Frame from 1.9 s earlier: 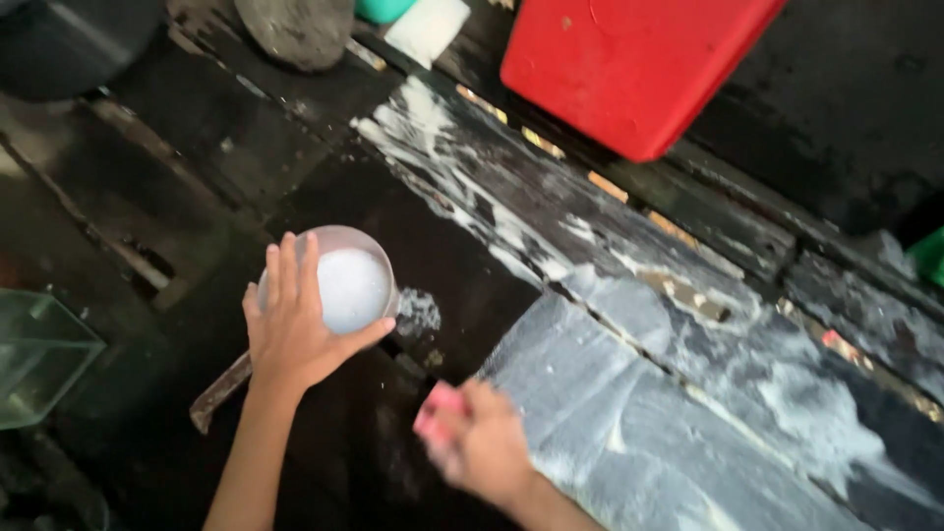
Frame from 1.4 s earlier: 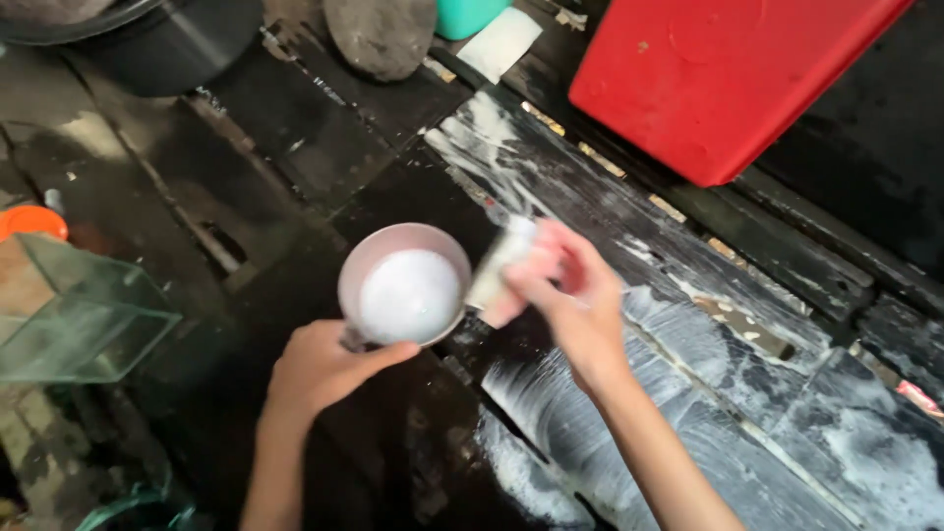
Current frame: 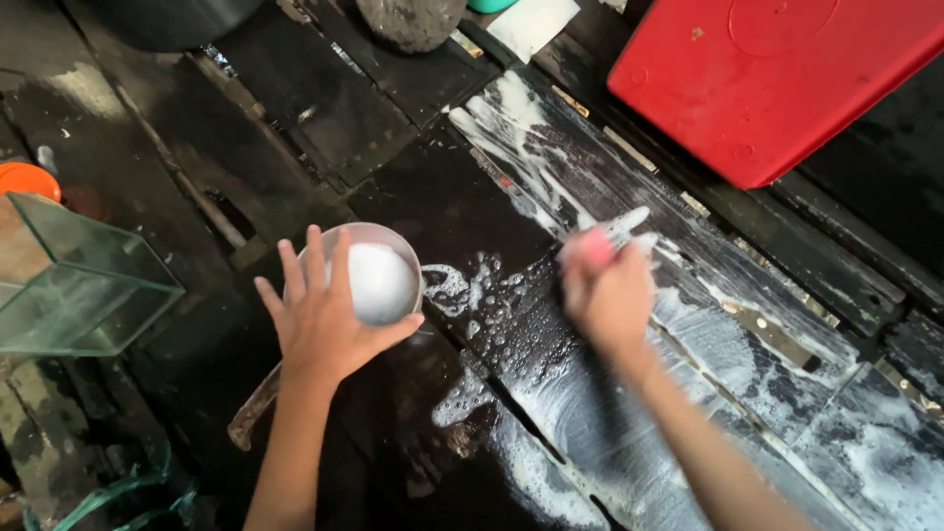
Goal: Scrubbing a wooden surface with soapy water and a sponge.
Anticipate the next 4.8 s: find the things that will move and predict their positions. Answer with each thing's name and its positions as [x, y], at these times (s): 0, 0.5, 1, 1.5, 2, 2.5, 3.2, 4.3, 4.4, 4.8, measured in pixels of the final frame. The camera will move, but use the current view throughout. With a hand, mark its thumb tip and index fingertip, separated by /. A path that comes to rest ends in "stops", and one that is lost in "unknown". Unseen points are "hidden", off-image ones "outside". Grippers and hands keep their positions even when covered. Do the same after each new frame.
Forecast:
pink water dipper with handle: [361, 280] [351, 278] [278, 244] [271, 236] [267, 225] [273, 231] [276, 230] [272, 227] [275, 242] [276, 239]
pink scrub brush: [597, 246] [534, 302] [470, 281] [439, 310] [424, 270] [392, 293] [371, 131] [384, 212] [351, 163] [351, 204]
left hand: [419, 327]/[338, 231] [404, 313]/[317, 227] [346, 274]/[250, 195] [347, 269]/[254, 188] [340, 259]/[242, 186] [342, 257]/[242, 180] [345, 259]/[250, 185] stops
right hand: [567, 268]/[589, 266] [543, 287]/[545, 302] [465, 288]/[486, 282] [456, 265]/[471, 268] [423, 270]/[440, 257] [388, 276]/[407, 246] [359, 158]/[388, 146] [377, 228]/[381, 231] [339, 178]/[344, 164] [350, 214]/[350, 200]

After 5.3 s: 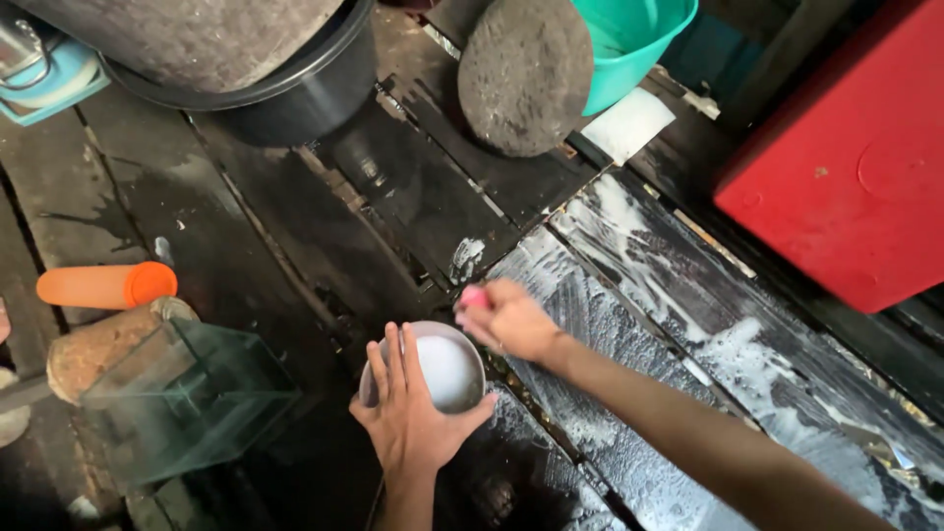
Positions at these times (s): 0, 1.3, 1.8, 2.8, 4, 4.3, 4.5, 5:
pink water dipper with handle: [426, 375] [432, 376] [434, 377] [469, 397] [541, 435] [543, 435] [540, 434] [538, 442]
pink scrub brush: [474, 301] [638, 287] [678, 322] [783, 461] [881, 509] outside [840, 459] [807, 438]
left hand: [496, 403]/[401, 323] [505, 411]/[407, 327] [506, 408]/[410, 324] [505, 446]/[467, 344] [578, 487]/[545, 379] stops
right hand: [475, 308]/[484, 295] [616, 303]/[619, 292] [651, 348]/[648, 334] [768, 467]/[785, 474] [850, 515]/[868, 512] outside [817, 459]/[833, 461] [778, 433]/[792, 431]

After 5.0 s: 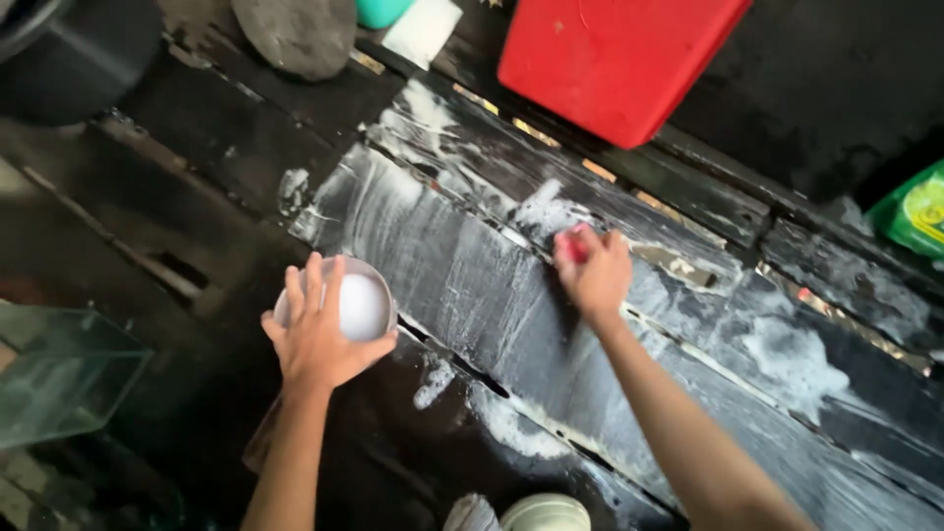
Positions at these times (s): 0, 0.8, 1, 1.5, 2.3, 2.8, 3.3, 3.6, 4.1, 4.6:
pink water dipper with handle: [339, 305] [302, 309] [297, 311] [298, 304] [258, 270] [246, 259] [239, 252] stops
pink scrub brush: [572, 246] [455, 317] [450, 291] [435, 252] [410, 232] [448, 187] [396, 157] [347, 232] [363, 270] [323, 165]
left hand: [393, 333]/[338, 251] [365, 351]/[290, 268] [366, 342]/[293, 264] [361, 329]/[276, 256] [323, 254]/[216, 241] [313, 275]/[215, 221] [308, 260]/[203, 222] [307, 254]/[201, 217] stops
right hand: [551, 249]/[563, 245] [453, 316]/[468, 309] [442, 299]/[444, 294] [428, 266]/[430, 256] [400, 245]/[411, 232] [431, 194]/[445, 190] [379, 185]/[395, 175] [333, 257]/[346, 254] [351, 283]/[344, 265] [313, 178]/[324, 167]

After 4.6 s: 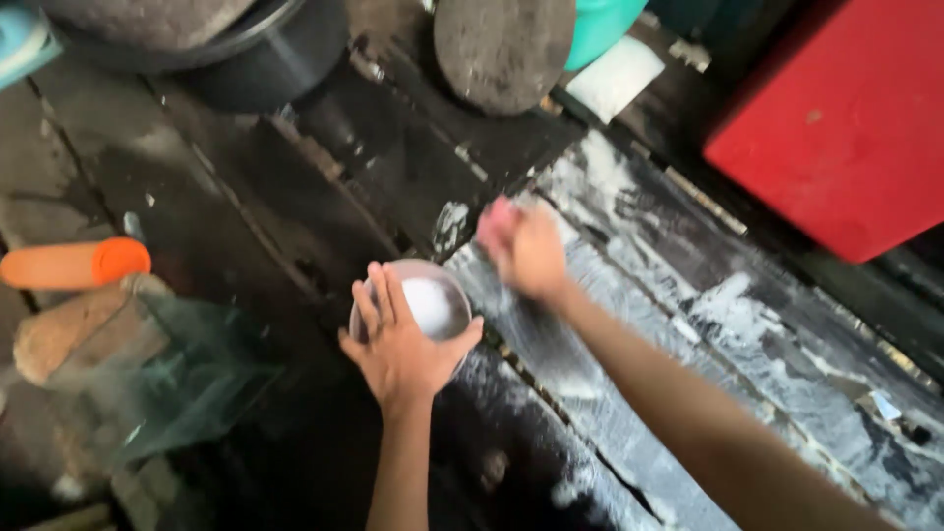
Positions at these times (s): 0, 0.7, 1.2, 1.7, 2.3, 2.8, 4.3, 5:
pink scrub brush: [497, 224] [534, 252] [468, 226] [578, 403] [601, 426] [497, 286] [499, 237] [527, 214]
right hand: [485, 236]/[496, 225] [519, 259]/[530, 246] [464, 234]/[472, 222] [560, 406]/[561, 381] [578, 433]/[583, 400] [492, 305]/[495, 282] [495, 261]/[497, 244] [525, 226]/[530, 205]

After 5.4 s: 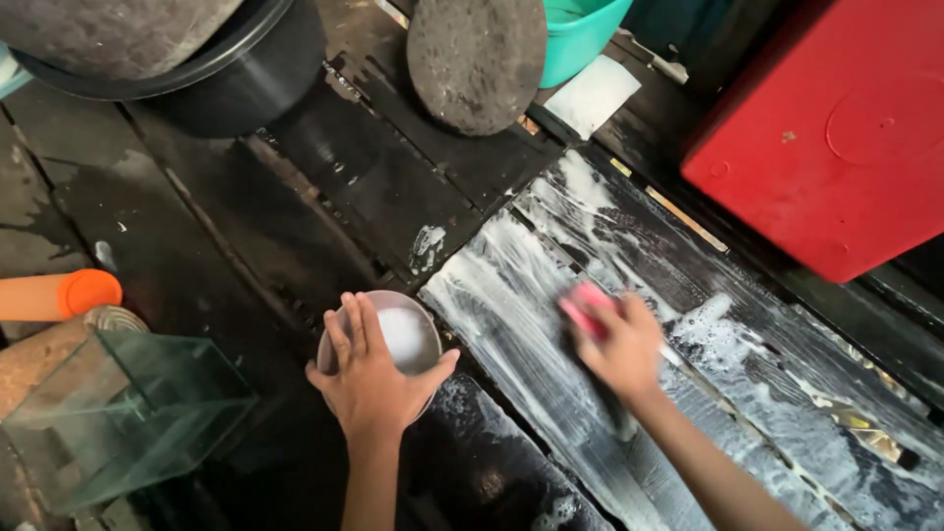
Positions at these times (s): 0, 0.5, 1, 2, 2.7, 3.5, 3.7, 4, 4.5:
pink scrub brush: [588, 308] [478, 349] [505, 350] [498, 208] [439, 310] [597, 313] [544, 252] [550, 427] [539, 335]
left hand: [456, 362]/[358, 299] [458, 366]/[361, 298] [458, 368]/[362, 302] [438, 346]/[330, 311] [443, 344]/[333, 308] stops
right hand: [581, 329]/[590, 307] [476, 357]/[475, 336] [500, 361]/[508, 341] [482, 223]/[498, 216] [439, 329]/[438, 312] [576, 326]/[595, 324] [529, 261]/[542, 255] [539, 429]/[533, 404] [524, 344]/[536, 336]

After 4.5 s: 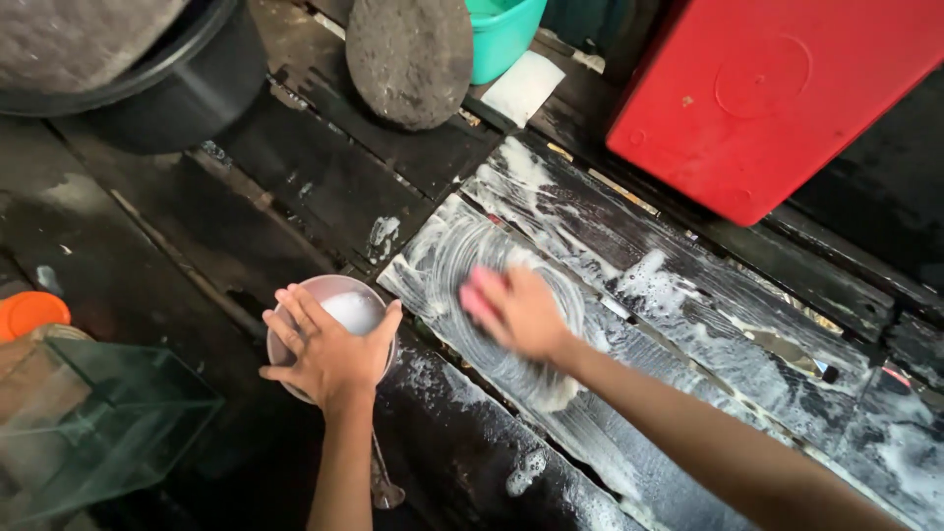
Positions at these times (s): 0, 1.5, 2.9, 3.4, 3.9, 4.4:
pink water dipper with handle: [332, 332] [353, 327] [566, 361] [699, 387] [778, 408] [784, 409]
pink scrub brush: [484, 295] [604, 365] [770, 403] [867, 456] outside outside
left hand: [400, 309]/[288, 287] [412, 339]/[323, 271] [594, 421]/[584, 308] [721, 464]/[743, 336] [801, 492]/[826, 366] [800, 484]/[824, 363]
right hand: [470, 304]/[482, 298] [594, 376]/[592, 363] [754, 424]/[767, 412] [840, 472]/[853, 470] [936, 523]/outside outside

